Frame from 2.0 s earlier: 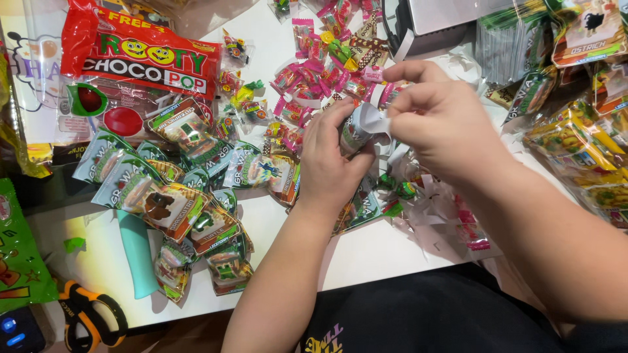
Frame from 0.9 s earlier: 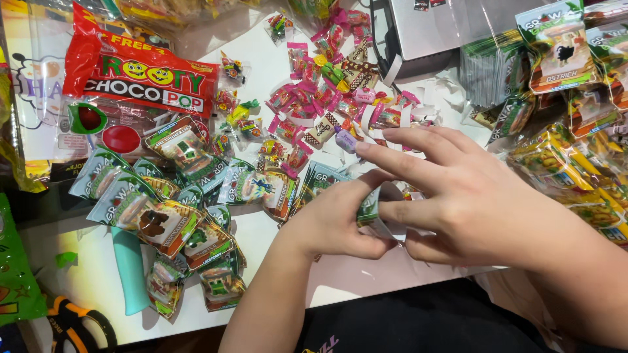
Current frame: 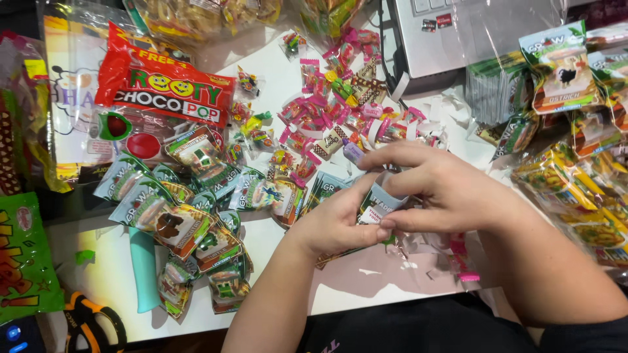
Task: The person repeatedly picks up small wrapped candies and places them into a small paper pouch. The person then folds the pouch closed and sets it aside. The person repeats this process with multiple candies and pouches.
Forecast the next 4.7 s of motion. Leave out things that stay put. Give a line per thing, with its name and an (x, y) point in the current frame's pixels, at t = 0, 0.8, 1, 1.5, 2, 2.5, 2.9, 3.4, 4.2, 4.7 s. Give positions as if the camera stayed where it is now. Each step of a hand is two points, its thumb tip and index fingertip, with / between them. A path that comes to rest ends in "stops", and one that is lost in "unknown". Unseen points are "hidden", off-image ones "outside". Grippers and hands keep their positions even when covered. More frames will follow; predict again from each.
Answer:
crab-print paper pouch: (379, 208) (392, 214) (397, 210) (393, 207) (393, 200) (398, 213) (397, 206) (388, 173) (379, 176) (379, 178)
left hand: (390, 230)/(400, 174) (383, 203)/(429, 194) (377, 230)/(417, 197) (378, 223)/(400, 173) (401, 237)/(399, 158) (387, 251)/(399, 154) (392, 246)/(403, 154) (379, 184)/(371, 149) (376, 181)/(371, 163) (376, 183)/(372, 170)
right hand: (383, 221)/(407, 204) (402, 217)/(401, 205) (412, 227)/(406, 207) (415, 227)/(417, 189) (404, 227)/(401, 187) (410, 247)/(380, 186) (404, 231)/(382, 190) (389, 187)/(385, 153) (386, 185)/(378, 161) (385, 185)/(377, 165)

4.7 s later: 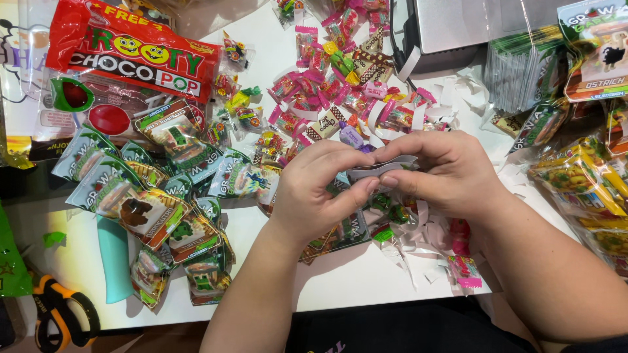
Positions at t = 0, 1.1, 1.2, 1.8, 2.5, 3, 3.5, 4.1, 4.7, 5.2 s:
crab-print paper pouch: (379, 173) (385, 183) (387, 183) (392, 172) (373, 149) (381, 149) (376, 144) (384, 128) (367, 164) (371, 168)
left hand: (375, 179)/(370, 163) (377, 174)/(369, 172) (372, 170)/(369, 168) (349, 159)/(352, 152) (358, 157)/(353, 131) (358, 160)/(355, 141) (327, 137)/(334, 139) (348, 152)/(348, 157) (320, 135)/(326, 149) (320, 140)/(319, 164)
right hand: (385, 180)/(377, 156) (391, 169)/(388, 166) (395, 161)/(390, 164) (421, 160)/(394, 135) (372, 173)/(383, 118) (386, 161)/(389, 125) (378, 187)/(400, 89) (408, 145)/(420, 89) (399, 162)/(403, 161) (401, 169)/(408, 172)

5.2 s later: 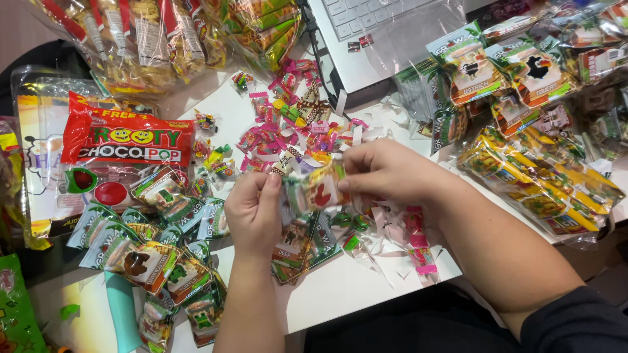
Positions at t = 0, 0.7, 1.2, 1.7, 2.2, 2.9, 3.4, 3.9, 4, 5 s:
crab-print paper pouch: (319, 188) (436, 34) (429, 39) stops
green and blue printed paper pouch: (294, 235) (294, 235) (294, 235) (287, 219) (278, 207) (306, 196) (305, 189) (301, 178) (300, 175) (282, 181)
left hand: (270, 175)/(276, 194) (283, 179)/(286, 174) (226, 172)/(223, 162) (320, 239)/(277, 207) (317, 231)/(296, 171) (322, 218)/(310, 170) (321, 196)/(308, 166) (305, 200)/(289, 156) (303, 195)/(286, 154) (300, 195)/(285, 158)
right hand: (343, 184)/(350, 186) (419, 82)/(429, 67) (341, 151)/(334, 137) (331, 159)/(328, 146) (334, 204)/(323, 194) (335, 191)/(323, 179) (336, 180)/(338, 180) (316, 204)/(316, 203) (317, 207)/(315, 198) (356, 138)/(350, 112)

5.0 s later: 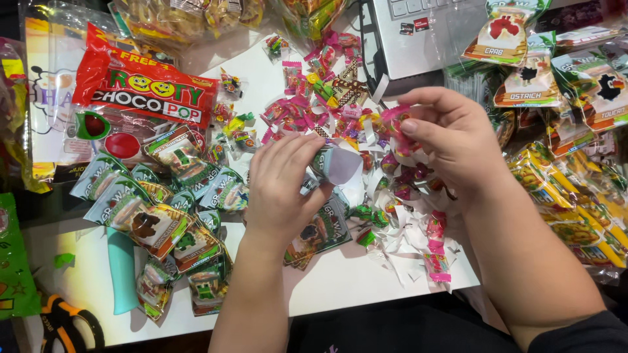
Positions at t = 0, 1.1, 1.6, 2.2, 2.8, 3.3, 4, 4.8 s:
green and blue printed paper pouch: (332, 165) (340, 168) (348, 173) (345, 164) (306, 149) (298, 142) (292, 150) (294, 147)
pink wrapped candy: (397, 127) (406, 136) (357, 186) (335, 169) (319, 158) (308, 147) hidden hidden
brown checkered wrapped candy: (349, 91) (349, 91) (349, 91) (349, 91) (338, 85) (340, 81) hidden hidden
left hand: (328, 179)/(323, 138) (332, 182)/(329, 143) (337, 177)/(335, 151) (332, 169)/(328, 144) (306, 147)/(293, 126) (307, 146)/(285, 119) (307, 149)/(293, 127) (308, 149)/(288, 124)
right hand: (403, 129)/(401, 100) (411, 152)/(422, 118) (369, 212)/(362, 197) (370, 195)/(365, 173) (333, 100)/(348, 84) (347, 94)/(347, 76) (300, 135)/(325, 146) (321, 92)/(313, 76)

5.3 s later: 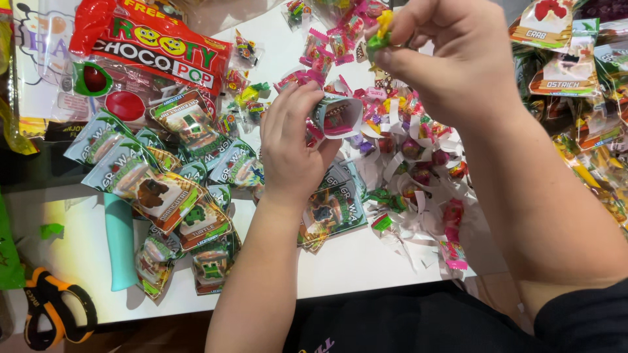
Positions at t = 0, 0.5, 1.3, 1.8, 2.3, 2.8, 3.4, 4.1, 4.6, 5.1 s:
green and blue printed paper pouch: (336, 117) (337, 114) (342, 148) (350, 153) (344, 138) (355, 154) (366, 140) (349, 139) (352, 150) (366, 157)
yellow and green wrapped candy: (380, 35) (343, 98) hidden hidden hidden hidden hidden hidden hidden hidden
clear-wrapped black and yellow candy: (244, 49) (244, 49) (244, 49) (244, 49) (244, 49) (262, 50) (390, 133) (350, 138) hidden hidden
left hand: (341, 125)/(320, 95) (350, 130)/(326, 97) (354, 141)/(340, 129) (354, 145)/(348, 129) (363, 147)/(326, 113) (371, 152)/(334, 129) (373, 151)/(347, 124) (372, 143)/(333, 125) (357, 141)/(351, 131) (376, 145)/(360, 138)
right hand: (375, 53)/(392, 41) (355, 100)/(354, 90) (364, 137)/(357, 138) (362, 181)/(367, 163) (348, 53)/(332, 66) (258, 58)/(253, 55) (380, 147)/(390, 124) (378, 143)/(368, 129) (358, 168)/(362, 157) (378, 170)/(372, 158)

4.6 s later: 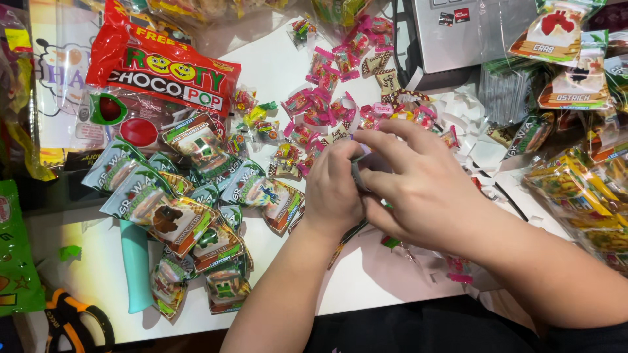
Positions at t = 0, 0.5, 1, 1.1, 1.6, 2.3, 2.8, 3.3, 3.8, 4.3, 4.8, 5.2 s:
green and blue printed paper pouch: (359, 172) (373, 180) (370, 178) (363, 182) (375, 185) (375, 192) (378, 190) (384, 190) (388, 193) (386, 190) (375, 165) (345, 141)
left hand: (364, 160)/(357, 151) (383, 166)/(366, 160) (391, 195)/(358, 157) (390, 194)/(353, 162) (400, 195)/(385, 137) (403, 203)/(393, 149) (397, 199)/(399, 143) (399, 203)/(404, 143) (404, 199)/(399, 144) (405, 190)/(392, 138) (387, 180)/(358, 153) (355, 168)/(348, 125)
right hand: (366, 191)/(369, 179) (386, 193)/(379, 181) (387, 196)/(378, 183) (406, 202)/(389, 181) (401, 191)/(373, 170) (399, 179)/(371, 196) (406, 174)/(375, 173) (399, 172)/(389, 168) (393, 177)/(396, 184) (392, 171)/(394, 178) (435, 174)/(432, 181) (463, 138)/(455, 122)

